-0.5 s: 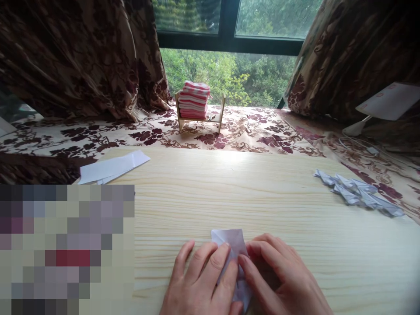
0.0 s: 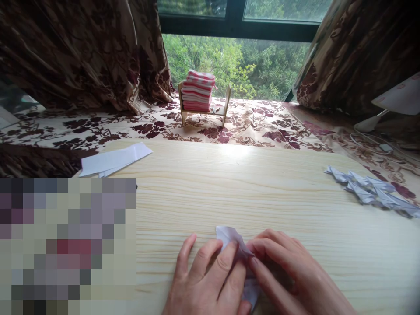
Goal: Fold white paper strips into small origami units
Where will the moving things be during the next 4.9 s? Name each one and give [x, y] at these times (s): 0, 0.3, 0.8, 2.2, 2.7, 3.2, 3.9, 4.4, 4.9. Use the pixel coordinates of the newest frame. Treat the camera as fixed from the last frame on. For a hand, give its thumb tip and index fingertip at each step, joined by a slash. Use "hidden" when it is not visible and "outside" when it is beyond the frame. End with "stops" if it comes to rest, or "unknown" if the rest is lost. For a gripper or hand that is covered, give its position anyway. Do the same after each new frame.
partly folded white origami paper: [239, 259] [239, 259] [242, 264] [243, 266] [242, 266] [242, 266] [251, 274] stops
left hand: [248, 291]/[246, 264] [250, 293]/[246, 266] [249, 297]/[245, 266] [251, 292]/[241, 256] [252, 295]/[250, 261] [249, 293]/[251, 262] [222, 266]/[225, 261] [228, 255]/[233, 262] [221, 263]/[228, 270]
right hand: [252, 261]/[242, 263] [253, 257]/[245, 266] [263, 263]/[265, 280] [253, 249]/[258, 267] [266, 270]/[254, 268] [265, 279]/[252, 267] [269, 265]/[270, 283] stops

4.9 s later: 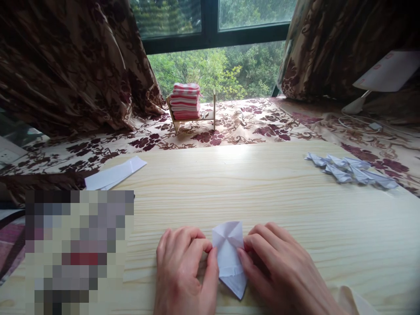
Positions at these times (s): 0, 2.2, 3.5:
partly folded white origami paper: [230, 257] [231, 265] [231, 266]
left hand: [207, 251]/[213, 256] [225, 283]/[227, 264] [216, 289]/[225, 268]
right hand: [246, 249]/[248, 262] [244, 257]/[238, 261] [247, 269]/[237, 268]

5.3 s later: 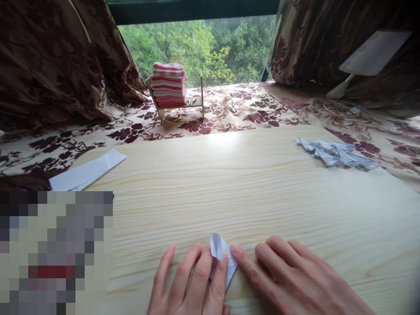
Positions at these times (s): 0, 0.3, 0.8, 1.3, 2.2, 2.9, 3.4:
partly folded white origami paper: [223, 261] [223, 260] [221, 265] [219, 267] [222, 260] [220, 260] [214, 260]
right hand: [262, 271]/[235, 249] [259, 279]/[234, 255] [253, 284]/[227, 259] [250, 285]/[228, 259] [252, 274]/[229, 264] [256, 265]/[226, 254] [238, 271]/[212, 254]

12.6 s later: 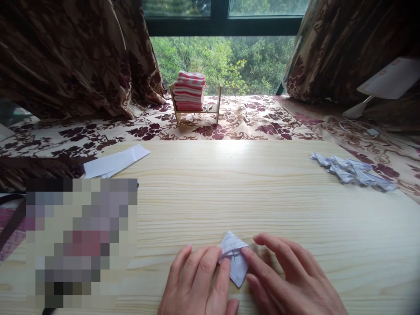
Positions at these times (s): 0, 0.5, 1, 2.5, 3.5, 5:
left hand: [225, 289]/[227, 263] [227, 289]/[230, 268] [232, 291]/[230, 267] [236, 298]/[229, 264] [238, 298]/[228, 261] [234, 292]/[228, 254]
right hand: [256, 272]/[245, 251] [252, 281]/[244, 254] [250, 288]/[244, 255] [246, 276]/[236, 254] [262, 262]/[252, 239] [250, 261]/[236, 245]

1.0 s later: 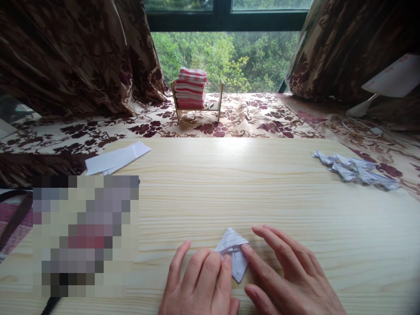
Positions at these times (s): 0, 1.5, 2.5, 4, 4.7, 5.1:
left hand: [232, 286]/[230, 263] [235, 292]/[229, 259] [238, 292]/[229, 256] [234, 287]/[229, 249] [244, 282]/[235, 251] [245, 281]/[237, 250]
right hand: [250, 283]/[244, 250] [246, 272]/[236, 250] [262, 258]/[252, 235] [250, 257]/[237, 241] [261, 260]/[238, 245] [267, 261]/[242, 246]

